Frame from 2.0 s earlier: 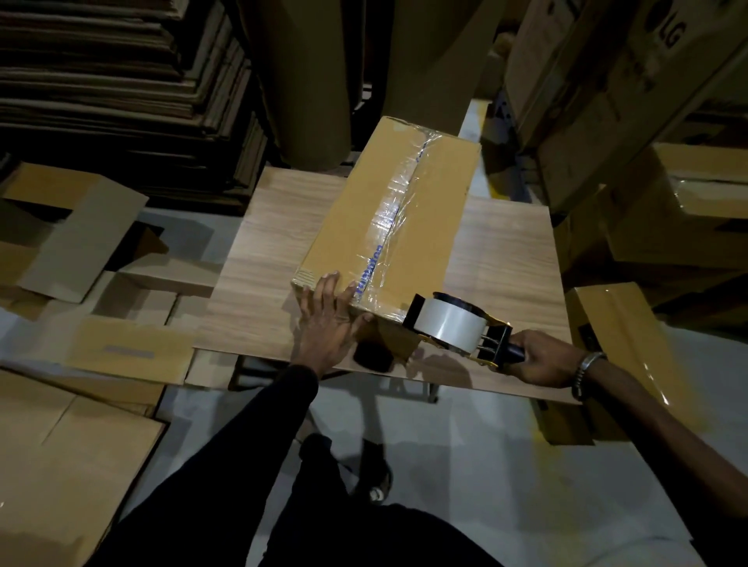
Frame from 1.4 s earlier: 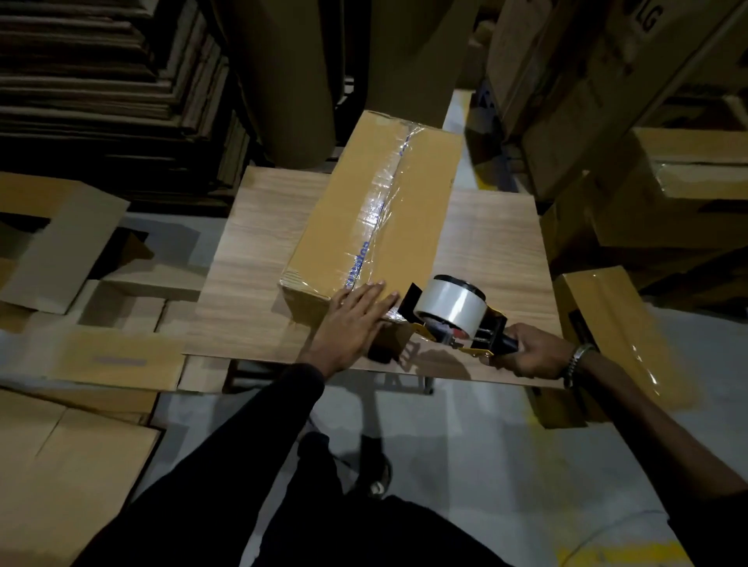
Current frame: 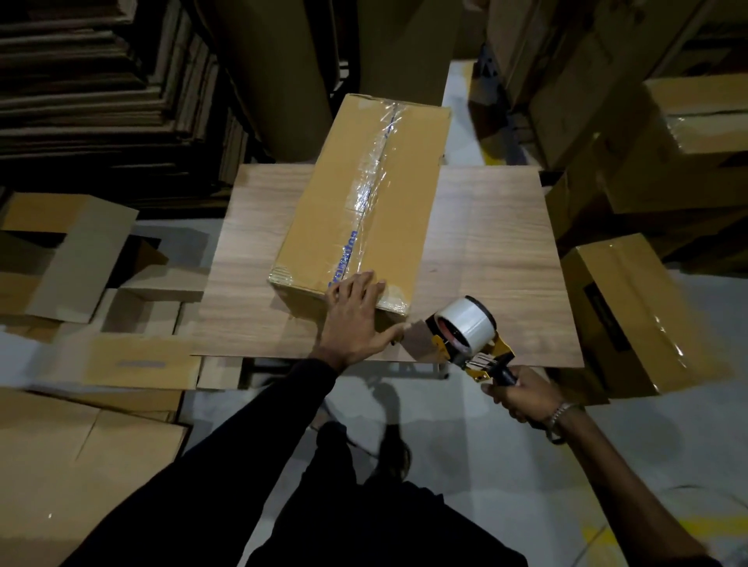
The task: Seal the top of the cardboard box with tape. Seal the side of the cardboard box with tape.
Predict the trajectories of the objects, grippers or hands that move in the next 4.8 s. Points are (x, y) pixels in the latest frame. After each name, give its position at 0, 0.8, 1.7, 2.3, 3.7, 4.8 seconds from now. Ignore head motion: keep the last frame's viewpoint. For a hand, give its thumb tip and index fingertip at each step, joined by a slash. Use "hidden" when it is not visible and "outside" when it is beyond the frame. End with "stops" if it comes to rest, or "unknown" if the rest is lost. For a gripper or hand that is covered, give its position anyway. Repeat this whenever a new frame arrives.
long cardboard box with blue-printed tape: (365, 205) (366, 202) (336, 215) (315, 214) (321, 207) (321, 207)
yellow and black tape dispenser: (471, 339) (469, 290) (432, 146) (436, 185) (495, 129) (479, 133)
left hand: (403, 322)/(379, 288) (293, 288)/(275, 257) (244, 224)/(236, 210) (215, 177)/(218, 174) (442, 142)/(449, 141) (445, 140)/(444, 145)
right hand: (483, 387)/(495, 395) (460, 343)/(469, 358) (447, 200)/(457, 194) (437, 236)/(447, 230) (473, 170)/(469, 175) (455, 174)/(455, 182)

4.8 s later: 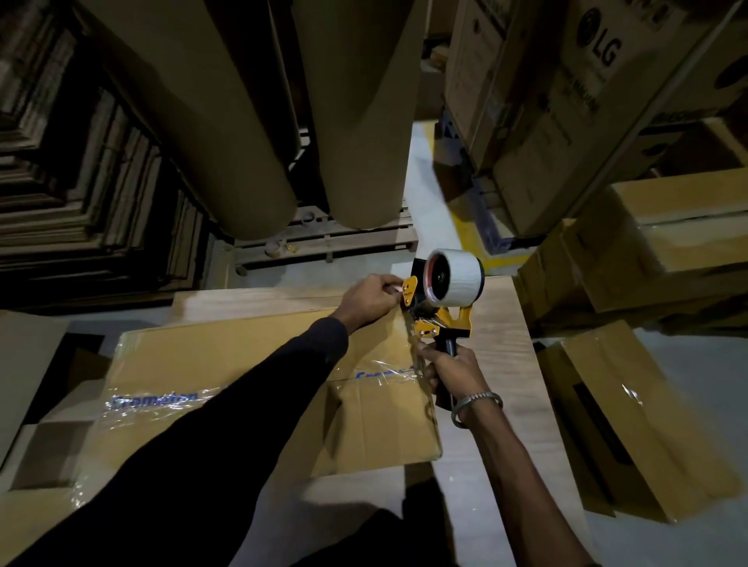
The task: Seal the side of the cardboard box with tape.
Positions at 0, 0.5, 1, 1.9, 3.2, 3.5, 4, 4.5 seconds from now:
yellow and black tape dispenser: (444, 298) (447, 299) (452, 322) (457, 359) (472, 425) (473, 445) (469, 483) (487, 510)
left hand: (405, 294)/(405, 294) (400, 297)/(405, 300) (401, 297)/(404, 289) (416, 310)/(419, 301) (424, 380)/(432, 345) (424, 392)/(433, 355) (433, 402)/(425, 379) (431, 434)/(439, 400)
right hand: (420, 349)/(420, 357) (419, 351)/(421, 356) (431, 382)/(440, 390) (445, 435)/(446, 437) (460, 512)/(458, 499) (458, 524)/(463, 530) (455, 558)/outside outside

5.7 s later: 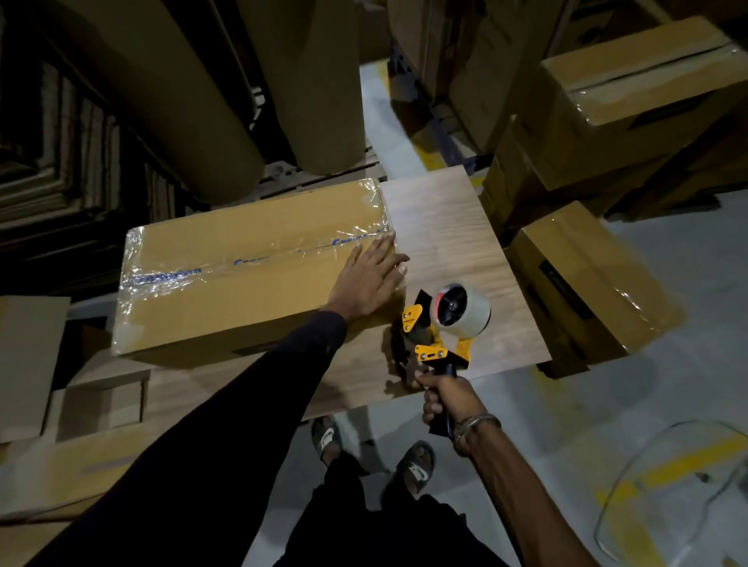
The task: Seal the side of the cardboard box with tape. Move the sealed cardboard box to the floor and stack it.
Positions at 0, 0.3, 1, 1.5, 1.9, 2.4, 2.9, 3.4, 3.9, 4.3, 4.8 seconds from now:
long cardboard box with blue-printed tape: (257, 269) (257, 269) (257, 269) (257, 269) (257, 269) (257, 269) (261, 262) (257, 262) (255, 267) (239, 268) (342, 252)
yellow and black tape dispenser: (444, 327) (459, 312) (455, 300) (443, 290) (443, 290) (443, 290) (443, 290) (443, 290) (443, 290) (443, 290) hidden
left hand: (402, 269)/(405, 259) (412, 282)/(403, 247) (333, 313)/(330, 282) (269, 279)/(252, 259) (272, 283)/(256, 262) (266, 280)/(255, 258) (261, 279)/(251, 254) (132, 272)/(115, 253) (125, 248)/(150, 259) (108, 290)/(119, 287) (180, 250)/(186, 242)
right hand: (421, 383)/(419, 389) (445, 359)/(450, 370) (451, 343)/(476, 335) (368, 251)/(391, 230) (365, 184)/(382, 195) (360, 216)/(385, 197) (368, 237)/(394, 226) (370, 231)/(391, 248) (367, 227)/(386, 245) (361, 231)/(376, 254) (521, 267)/(536, 281)

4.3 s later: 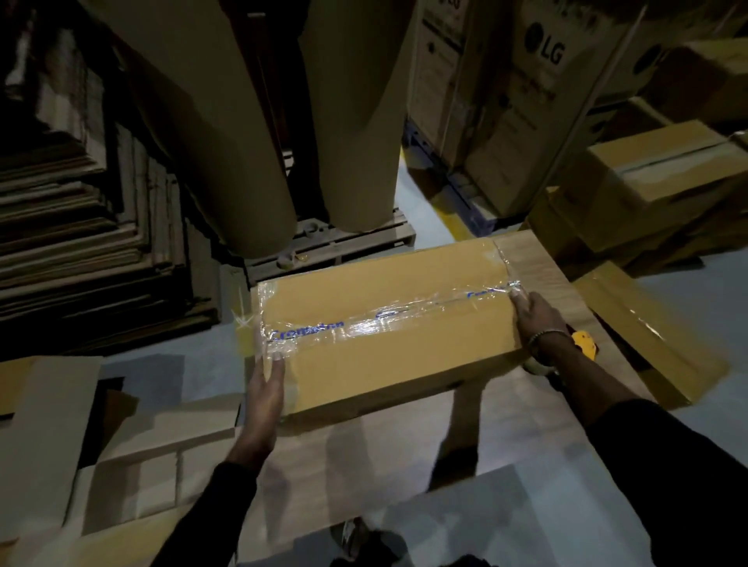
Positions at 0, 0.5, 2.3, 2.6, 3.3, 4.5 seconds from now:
long cardboard box with blue-printed tape: (389, 326) (543, 312) (713, 303) (690, 308) (721, 291) hidden
left hand: (279, 352)/(270, 348) (409, 312)/(397, 304) (657, 244)/(647, 239) (635, 252)/(625, 244) (687, 288)/(662, 281) (415, 566)/(413, 556)
right hand: (514, 291)/(522, 312) (730, 328)/(720, 339) outside (746, 361)/outside (743, 304)/outside (418, 486)/(410, 469)

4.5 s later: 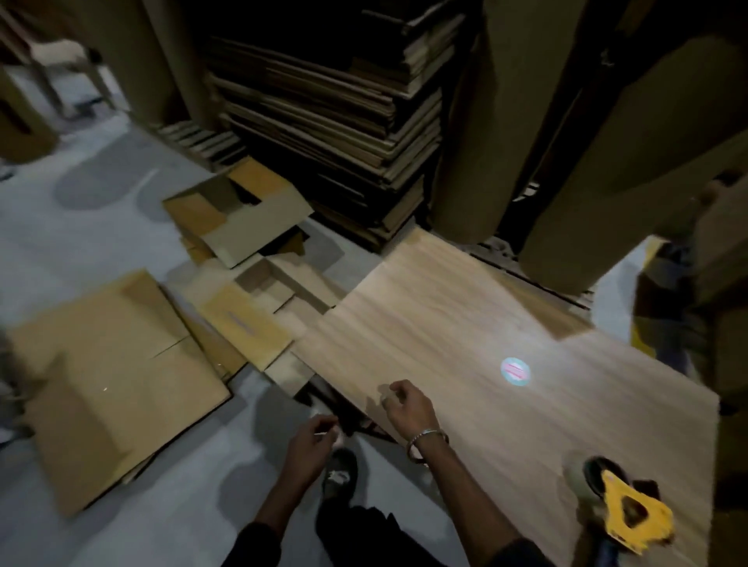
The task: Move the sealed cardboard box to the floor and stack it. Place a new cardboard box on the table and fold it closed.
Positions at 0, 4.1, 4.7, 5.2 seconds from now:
cardboard box with grey stripes, marked R13: (267, 306) (486, 343) (507, 360) (539, 360)
left hand: (338, 432)/(343, 426) (411, 234)/(405, 228) (373, 380)/(400, 339) (441, 346)/(410, 306)
right hand: (386, 401)/(392, 393) (590, 489)/(588, 500) (595, 495)/(573, 497) (627, 479)/(625, 496)

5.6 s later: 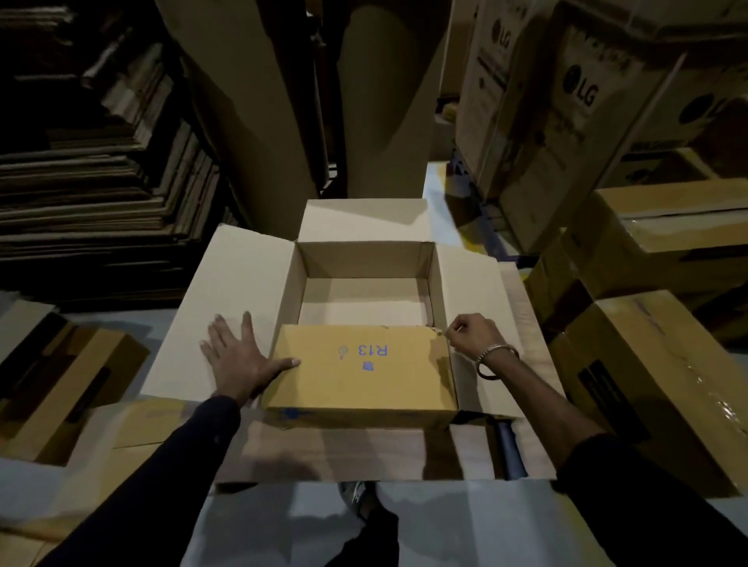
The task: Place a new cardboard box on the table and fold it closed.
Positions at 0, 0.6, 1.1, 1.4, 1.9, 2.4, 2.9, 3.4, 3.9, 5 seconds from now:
yellow and black tape dispenser: (505, 442) (505, 442) (505, 442) (505, 442) (505, 442) (505, 442) (505, 442) (505, 442) (498, 387) (480, 302)
cardboard box with grey stripes, marked R13: (365, 327) (360, 312) (358, 311) (359, 314) (387, 323) (374, 330) (367, 315) (353, 307) (357, 314) (366, 339)
left hand: (302, 357)/(243, 315) (279, 317)/(212, 302) (255, 320)/(181, 293) (264, 307)/(206, 284) (374, 344)/(333, 311) (373, 374)/(353, 352) (350, 366)/(351, 352) (341, 349)/(338, 318) (355, 369)/(355, 335) (390, 395)/(380, 362)
right hand: (447, 333)/(447, 338) (408, 226)/(430, 224) (420, 244)/(425, 233) (427, 294)/(427, 255) (451, 302)/(456, 294) (487, 330)/(523, 338) (478, 282)/(495, 275) (356, 367)/(362, 347) (479, 413)/(491, 411) (495, 346)/(498, 346)

